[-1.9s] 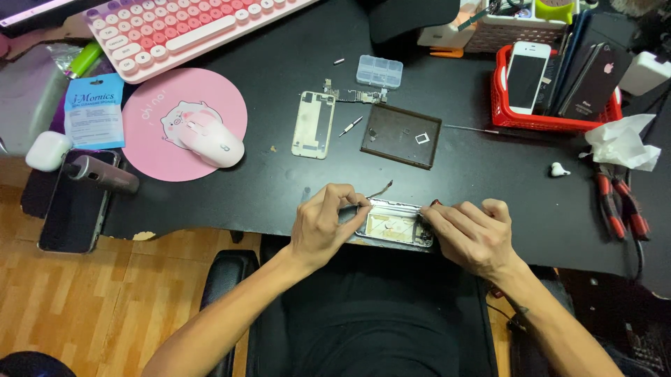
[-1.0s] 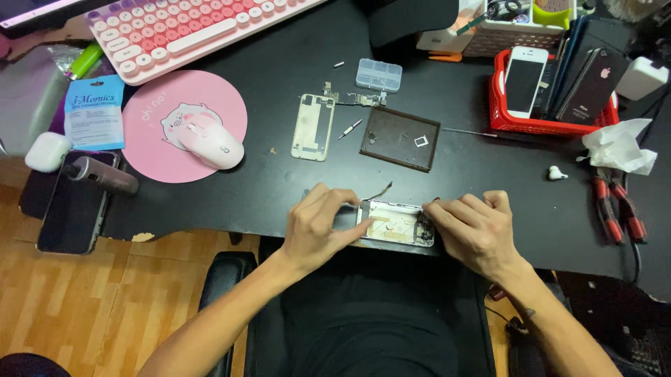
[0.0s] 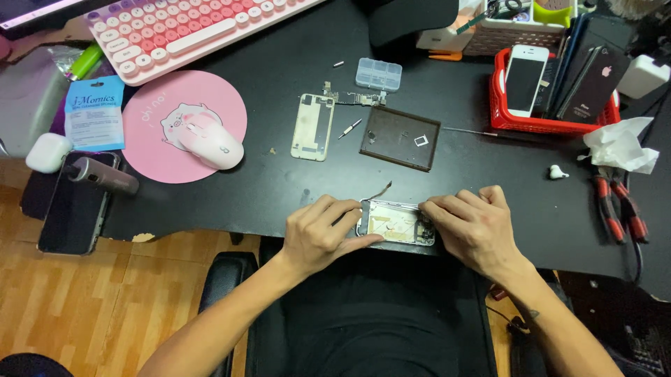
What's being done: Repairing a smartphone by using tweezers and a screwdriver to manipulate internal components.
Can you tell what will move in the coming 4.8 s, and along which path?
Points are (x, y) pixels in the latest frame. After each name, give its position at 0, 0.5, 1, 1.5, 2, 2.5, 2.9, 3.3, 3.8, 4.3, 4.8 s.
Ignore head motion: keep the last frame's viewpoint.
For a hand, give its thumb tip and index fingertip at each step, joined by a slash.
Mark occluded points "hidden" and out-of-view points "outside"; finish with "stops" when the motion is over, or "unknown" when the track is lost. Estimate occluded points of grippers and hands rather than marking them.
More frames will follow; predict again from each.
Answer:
opened smartphone chassis: (396, 223) (396, 222) (397, 223) (397, 223) (396, 223) (397, 223) (396, 223) (396, 223) (395, 223) (396, 221) (387, 205)
metal tweezers: (413, 207) (414, 207) (415, 207) (415, 207) (416, 207) (429, 206) (445, 189) (462, 171) (479, 169) stops
red precision screwdriver: hidden hidden hidden hidden hidden hidden (466, 212) (466, 212) (458, 211) (436, 238) (404, 257)
left hand: (378, 230)/(356, 217) (379, 231)/(357, 217) (385, 230)/(365, 204) (384, 233)/(367, 203) (384, 233)/(367, 204) (383, 232)/(366, 204) (385, 235)/(365, 204) (385, 236)/(363, 204) (384, 236)/(358, 201) (375, 242)/(356, 207) (386, 245)/(353, 206)
right hand: (438, 202)/(426, 210) (435, 201)/(426, 210) (435, 203)/(426, 211) (436, 204)/(425, 212) (438, 205)/(427, 212) (449, 208)/(437, 210) (457, 202)/(449, 194) (469, 177)/(472, 168) (460, 220)/(460, 209) (401, 234)/(416, 235) (383, 253)/(392, 255)

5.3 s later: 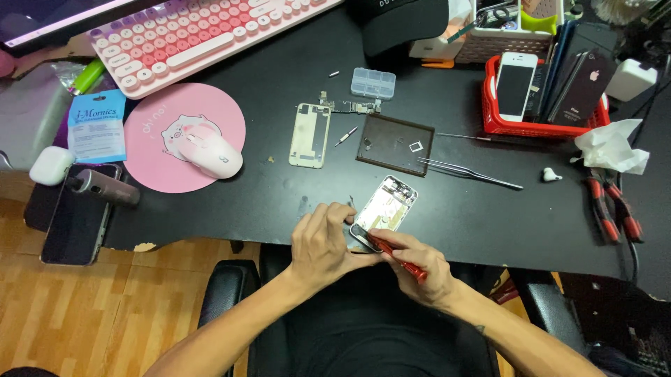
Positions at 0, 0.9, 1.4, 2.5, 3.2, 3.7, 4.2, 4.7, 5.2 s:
red precision screwdriver: (396, 257) (389, 257) (373, 217) (362, 203) (362, 216) stops
left hand: (386, 252)/(352, 215) (383, 247)/(351, 218) (387, 249)/(351, 218) (385, 251)/(348, 202) (385, 247)/(344, 190) stops
right hand: (378, 252)/(390, 251) (375, 250)/(385, 253) (365, 225)/(368, 216) (354, 214)/(356, 193) (351, 222)/(358, 204) (347, 225)/(350, 202) (358, 222)/(366, 199) (355, 224)/(356, 201) (353, 221)/(357, 201)

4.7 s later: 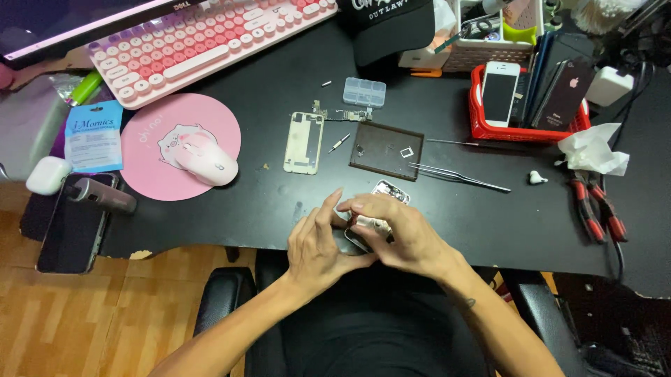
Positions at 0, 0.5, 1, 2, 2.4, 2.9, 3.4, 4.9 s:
opened smartphone chassis: (376, 216) (377, 216) (376, 218) (382, 222) stops
red precision screwdriver: (353, 217) (353, 215) (354, 214) (376, 198) (466, 183) (392, 232) (382, 222) (386, 225)
left hand: (377, 251)/(338, 192) (377, 250)/(339, 192) (376, 251)/(339, 193) (373, 251)/(338, 190) (351, 240)/(346, 178) (355, 243)/(346, 178) (355, 244)/(345, 176) (357, 249)/(342, 173)
right hand: (347, 227)/(348, 205) (347, 225)/(350, 205) (349, 230)/(354, 198) (368, 213)/(377, 181) (456, 202)/(463, 193) (386, 238)/(386, 228) (385, 222)/(375, 210) (383, 224)/(376, 218)

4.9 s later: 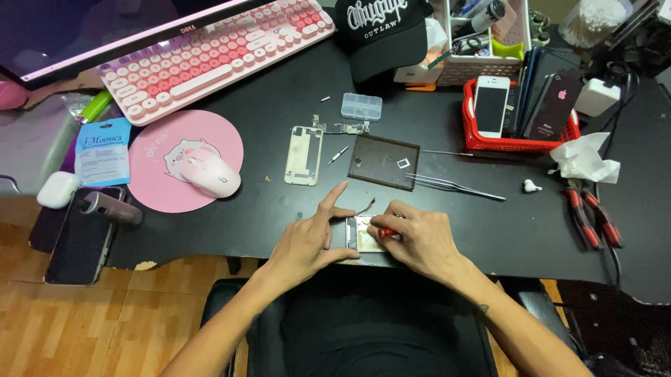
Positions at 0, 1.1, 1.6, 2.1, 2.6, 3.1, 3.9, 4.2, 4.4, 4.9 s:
red precision screwdriver: (384, 232) (379, 249) (381, 253) (387, 256) (386, 256) (386, 263) (362, 130) (334, 124) (335, 126) (408, 134)
phone logic board: (341, 128) (341, 128) (341, 128) (341, 128) (341, 128) (341, 128) (341, 128) (318, 119) (319, 114) (378, 131)
left hand: (356, 257)/(340, 183) (371, 261)/(347, 192) (365, 259)/(359, 208) (365, 255)/(366, 217) (363, 256)/(356, 205) (356, 257)/(352, 216) (345, 255)/(339, 221) stops
right hand: (381, 231)/(374, 226) (371, 245)/(364, 230) (373, 248)/(368, 232) (373, 246)/(368, 234) (373, 245)/(369, 235) (370, 250)/(368, 240) (353, 135)/(356, 131) (335, 131)/(329, 124) (342, 124)/(333, 118) (382, 142)/(383, 76)

